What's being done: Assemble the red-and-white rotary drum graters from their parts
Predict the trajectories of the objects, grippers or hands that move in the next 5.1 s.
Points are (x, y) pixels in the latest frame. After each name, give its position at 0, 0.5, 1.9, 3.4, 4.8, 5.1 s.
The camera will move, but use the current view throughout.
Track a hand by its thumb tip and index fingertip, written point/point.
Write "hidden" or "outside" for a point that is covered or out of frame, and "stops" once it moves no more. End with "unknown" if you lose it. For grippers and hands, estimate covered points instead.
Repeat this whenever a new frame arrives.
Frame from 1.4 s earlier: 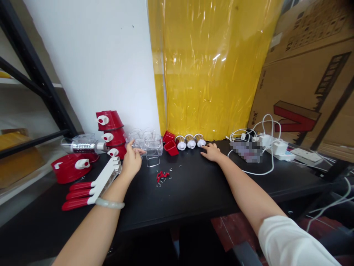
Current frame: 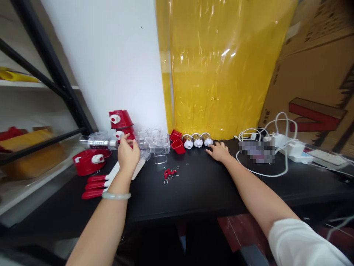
white crank with red handle: (103, 192) (103, 192) (114, 182) (169, 155) (123, 165) (125, 165)
clear plastic grater housing: (160, 148) (160, 148) (160, 148) (160, 148) (161, 149) (174, 145)
left hand: (135, 141)/(129, 135) (95, 146)/(91, 146) (119, 184)/(113, 179) (177, 156)/(172, 151) (120, 174)/(120, 170) (124, 172)/(123, 167)
right hand: (206, 150)/(210, 146) (209, 148)/(210, 148) (209, 148)/(210, 147) (203, 148)/(204, 147) (165, 142)/(164, 143) (183, 135)/(183, 135)

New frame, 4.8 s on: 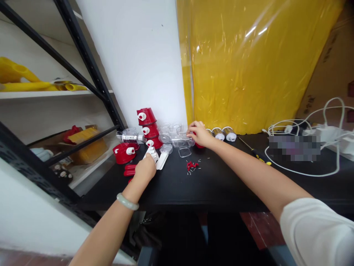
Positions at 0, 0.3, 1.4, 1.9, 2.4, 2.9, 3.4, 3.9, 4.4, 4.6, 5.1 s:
white crank with red handle: (152, 155) (153, 155) (145, 177) stops
clear plastic grater housing: (183, 142) (197, 138) (216, 142) (210, 142) (214, 140) stops
clear round plastic cover: (166, 149) (166, 149) (166, 149) hidden hidden hidden (188, 125) (191, 139) (185, 141) (186, 142) (218, 126)
left hand: (150, 162)/(149, 159) (153, 161)/(151, 157) (191, 150)/(192, 151) (169, 139)/(170, 136) (158, 138)/(159, 134) (158, 139)/(158, 134) (164, 135)/(165, 133) (189, 143)/(188, 139) (190, 145)/(187, 141) (190, 146)/(188, 143) (188, 145)/(190, 143)
right hand: (187, 135)/(186, 136) (205, 128)/(205, 128) (222, 136)/(222, 136) (204, 135)/(202, 135) (168, 151)/(166, 152) (168, 148)/(167, 149) (189, 124)/(188, 123) (192, 137)/(192, 135) (193, 144)/(183, 134) (192, 147)/(183, 137) (215, 130)/(211, 118)

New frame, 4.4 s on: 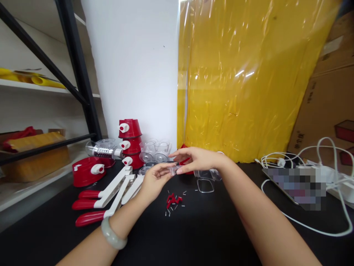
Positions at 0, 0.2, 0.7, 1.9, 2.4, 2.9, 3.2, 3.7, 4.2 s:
clear round plastic cover: (169, 168) (170, 169) (211, 152) (211, 158) stops
left hand: (175, 174)/(173, 167) (174, 175)/(173, 169) (173, 173)/(176, 169) (174, 175)/(177, 175) stops
right hand: (177, 175)/(168, 158) (176, 179)/(167, 161) (208, 157)/(204, 141) (212, 164)/(202, 150) (214, 163)/(200, 150) (214, 163)/(202, 150) (215, 164)/(202, 152) (213, 164)/(203, 152) (211, 163)/(202, 154)

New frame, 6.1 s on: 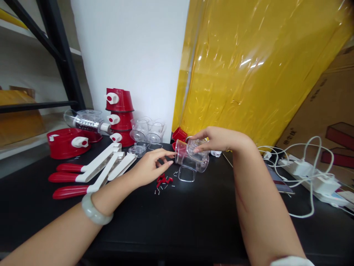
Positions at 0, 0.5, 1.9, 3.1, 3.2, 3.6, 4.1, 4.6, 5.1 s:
clear round plastic cover: (196, 148) (195, 148) (194, 149) (195, 148) (195, 147) (196, 145) (198, 141) (202, 139) (201, 131)
left hand: (173, 162)/(177, 156) (174, 164)/(180, 158) (172, 167)/(180, 159) (172, 166)/(180, 157) (173, 165)/(180, 156) (175, 165)/(180, 155) (175, 164)/(178, 154) (191, 146)/(190, 129) (203, 113)/(197, 118)
right hand: (195, 154)/(189, 142) (194, 153)/(188, 142) (194, 151)/(188, 141) (195, 154)/(188, 143) (194, 153)/(187, 144) (195, 155)/(187, 139) (195, 149)/(189, 137) (195, 116)/(199, 127) (198, 108)/(200, 124)

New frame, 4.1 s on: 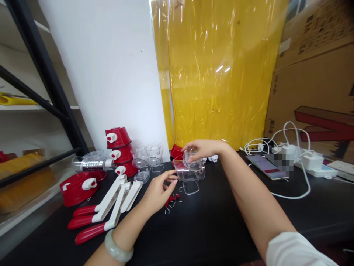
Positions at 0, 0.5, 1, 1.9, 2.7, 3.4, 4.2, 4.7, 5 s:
clear round plastic cover: (191, 156) (193, 154) (190, 148) (191, 157) (192, 160) (194, 161) stops
left hand: (176, 181)/(178, 172) (184, 164)/(180, 149) (186, 134)/(185, 138) (186, 147)/(186, 147) (185, 154)/(187, 156) (191, 159)/(190, 157) (195, 169)/(190, 157) (194, 169)/(192, 156) (194, 172)/(194, 158)
right hand: (189, 164)/(183, 154) (183, 137)/(189, 144) (182, 130)/(189, 141) (190, 161)/(181, 147) (193, 166)/(187, 155) (196, 165)/(189, 157) (199, 164)/(187, 155) (199, 164)/(188, 156) (197, 160)/(188, 155)

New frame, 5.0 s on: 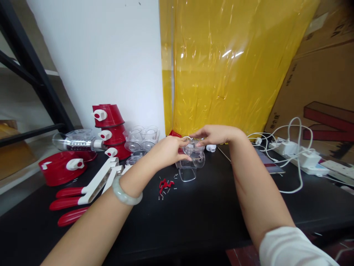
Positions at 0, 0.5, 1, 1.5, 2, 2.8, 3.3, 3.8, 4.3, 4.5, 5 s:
left hand: (193, 160)/(194, 145) (192, 157)/(192, 145) (190, 156)/(192, 145) (186, 154)/(191, 138) (174, 149)/(174, 130) (162, 167)/(159, 170) (162, 164)/(160, 178) (159, 164)/(161, 176) (160, 162)/(167, 173) (159, 159)/(165, 166) (159, 161)/(164, 166)
right hand: (197, 148)/(187, 141) (193, 134)/(195, 141) (218, 100)/(212, 107) (245, 169)/(247, 171) (205, 165)/(202, 165) (175, 183)/(179, 185) (164, 166)/(166, 170) (159, 166)/(162, 167) (169, 160)/(169, 161) (195, 135)/(199, 138) (197, 144)/(203, 147)

